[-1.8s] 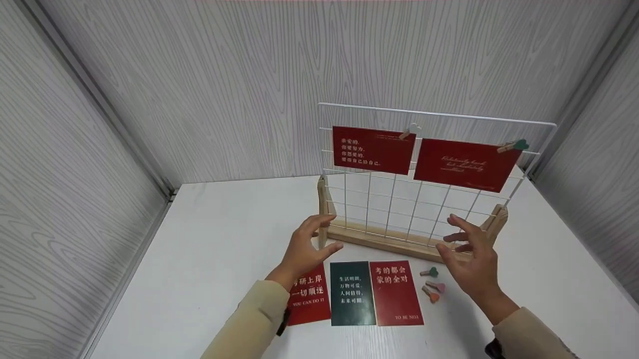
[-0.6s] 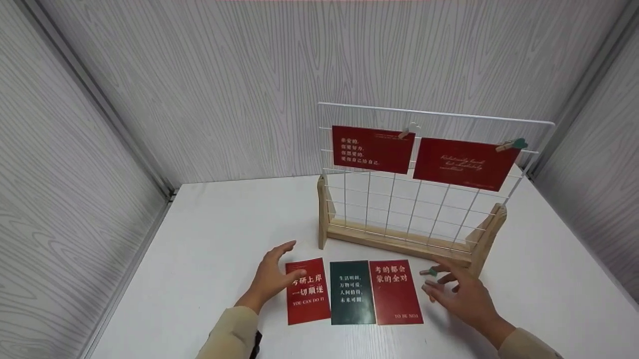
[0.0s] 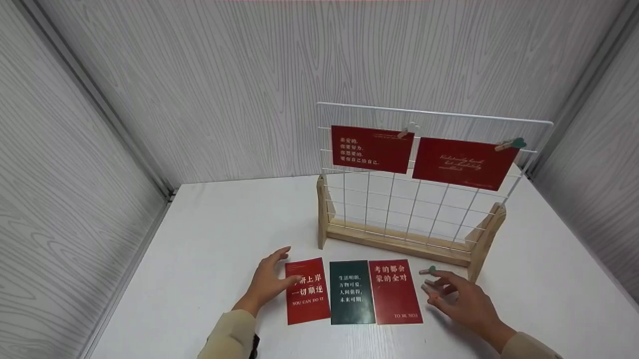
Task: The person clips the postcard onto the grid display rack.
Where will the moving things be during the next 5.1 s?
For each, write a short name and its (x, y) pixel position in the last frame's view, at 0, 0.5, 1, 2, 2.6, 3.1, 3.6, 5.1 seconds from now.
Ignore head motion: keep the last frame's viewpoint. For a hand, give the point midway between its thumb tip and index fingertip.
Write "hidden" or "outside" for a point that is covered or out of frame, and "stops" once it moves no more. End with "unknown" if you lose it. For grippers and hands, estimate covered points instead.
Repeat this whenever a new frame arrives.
red "YOU CAN DO IT" postcard: (308, 291) (308, 291) (307, 293) (305, 290) (312, 277) (326, 274) (345, 269) (409, 244)
orange-topped wooden clip: (431, 294) (431, 294) (429, 292) (420, 286) (422, 267) (430, 253) (438, 241) (458, 215)
left hand: (292, 258) (292, 263) (291, 265) (286, 259) (292, 246) (307, 242) (327, 236) (393, 210)
right hand: (424, 281) (422, 287) (420, 286) (415, 282) (418, 263) (426, 250) (436, 237) (461, 210)

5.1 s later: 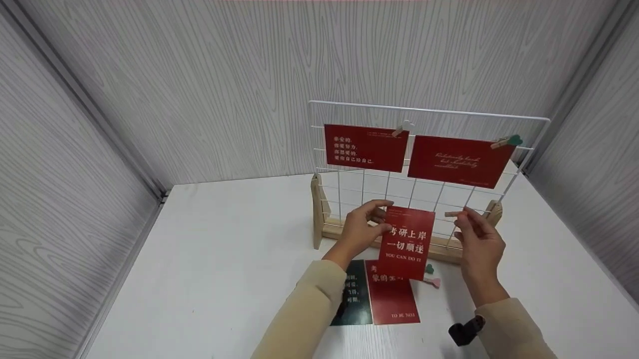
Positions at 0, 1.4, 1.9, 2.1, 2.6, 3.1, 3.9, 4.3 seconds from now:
red "YOU CAN DO IT" postcard: (405, 243) (436, 232) (441, 229) (442, 228) (441, 226) (442, 224) stops
orange-topped wooden clip: (454, 213) (478, 205) (476, 202) stops
left hand: (388, 209) (419, 201) (425, 198) (426, 198) (426, 197) (424, 196) (418, 195) (415, 206)
right hand: (457, 209) (483, 200) (480, 195) (477, 193) (474, 195) (472, 195) (477, 197) (480, 202)

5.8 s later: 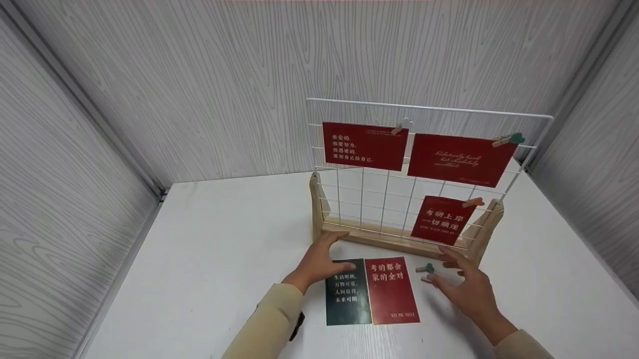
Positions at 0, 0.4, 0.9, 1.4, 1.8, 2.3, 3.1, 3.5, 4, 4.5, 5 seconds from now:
dark green postcard: (347, 291) (347, 291) (347, 291) (347, 291) (346, 292) (346, 291) (346, 282) (351, 266) (363, 247) (373, 234) (386, 225)
pink-topped wooden clip: (427, 280) (427, 280) (427, 280) (431, 281) (432, 285) (429, 281) (418, 275) (415, 264) (411, 246) (412, 227) (421, 207)
left hand: (349, 243) (339, 254) (335, 260) (335, 261) (336, 261) (333, 260) (330, 245) (335, 232) (347, 215) (356, 203) (368, 195)
right hand: (429, 256) (427, 264) (425, 270) (423, 276) (424, 280) (423, 276) (414, 268) (412, 252) (410, 237) (414, 220) (425, 199)

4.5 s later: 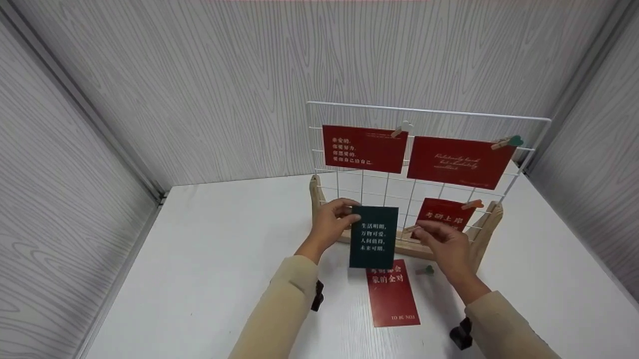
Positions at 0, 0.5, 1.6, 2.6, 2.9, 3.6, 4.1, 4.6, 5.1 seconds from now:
dark green postcard: (373, 236) (385, 228) (391, 218) stops
pink-topped wooden clip: (411, 229) (421, 209) (417, 196) stops
left hand: (356, 206) (367, 198) (375, 190) (371, 190) (365, 190) (367, 211) (372, 235) (375, 254) (373, 264)
right hand: (414, 222) (424, 202) (420, 188) (418, 187) (419, 188) (424, 212) (421, 240) (420, 258) (417, 262)

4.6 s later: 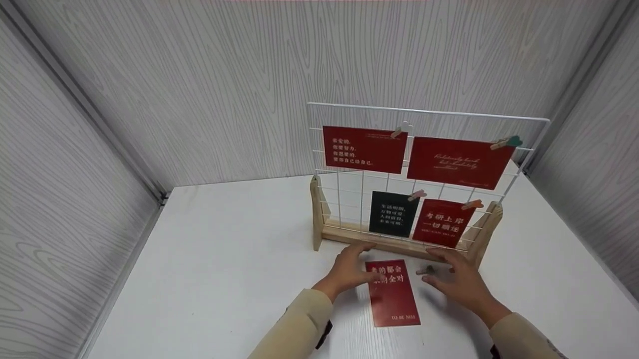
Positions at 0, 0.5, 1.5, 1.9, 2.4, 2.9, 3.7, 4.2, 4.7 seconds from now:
red "TO BE NO.1" postcard: (392, 292) (392, 292) (393, 293) (391, 291) (381, 281) (362, 273) (345, 244) (343, 229) (347, 219)
green-topped wooden clip: (425, 270) (425, 270) (425, 272) (423, 268) (416, 268) (404, 260) (385, 235) (376, 213) (370, 197)
left hand: (375, 254) (374, 264) (374, 268) (368, 263) (358, 257) (342, 244) (328, 217) (326, 203) (329, 194)
right hand: (420, 258) (417, 262) (419, 267) (418, 263) (411, 258) (399, 252) (381, 230) (379, 209) (373, 192)

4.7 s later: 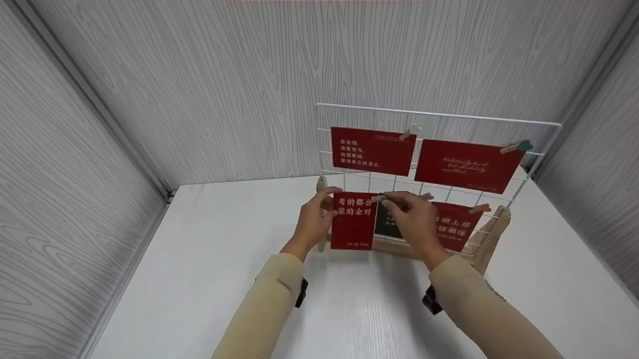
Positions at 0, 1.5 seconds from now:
right hand: (380, 194) (370, 183)

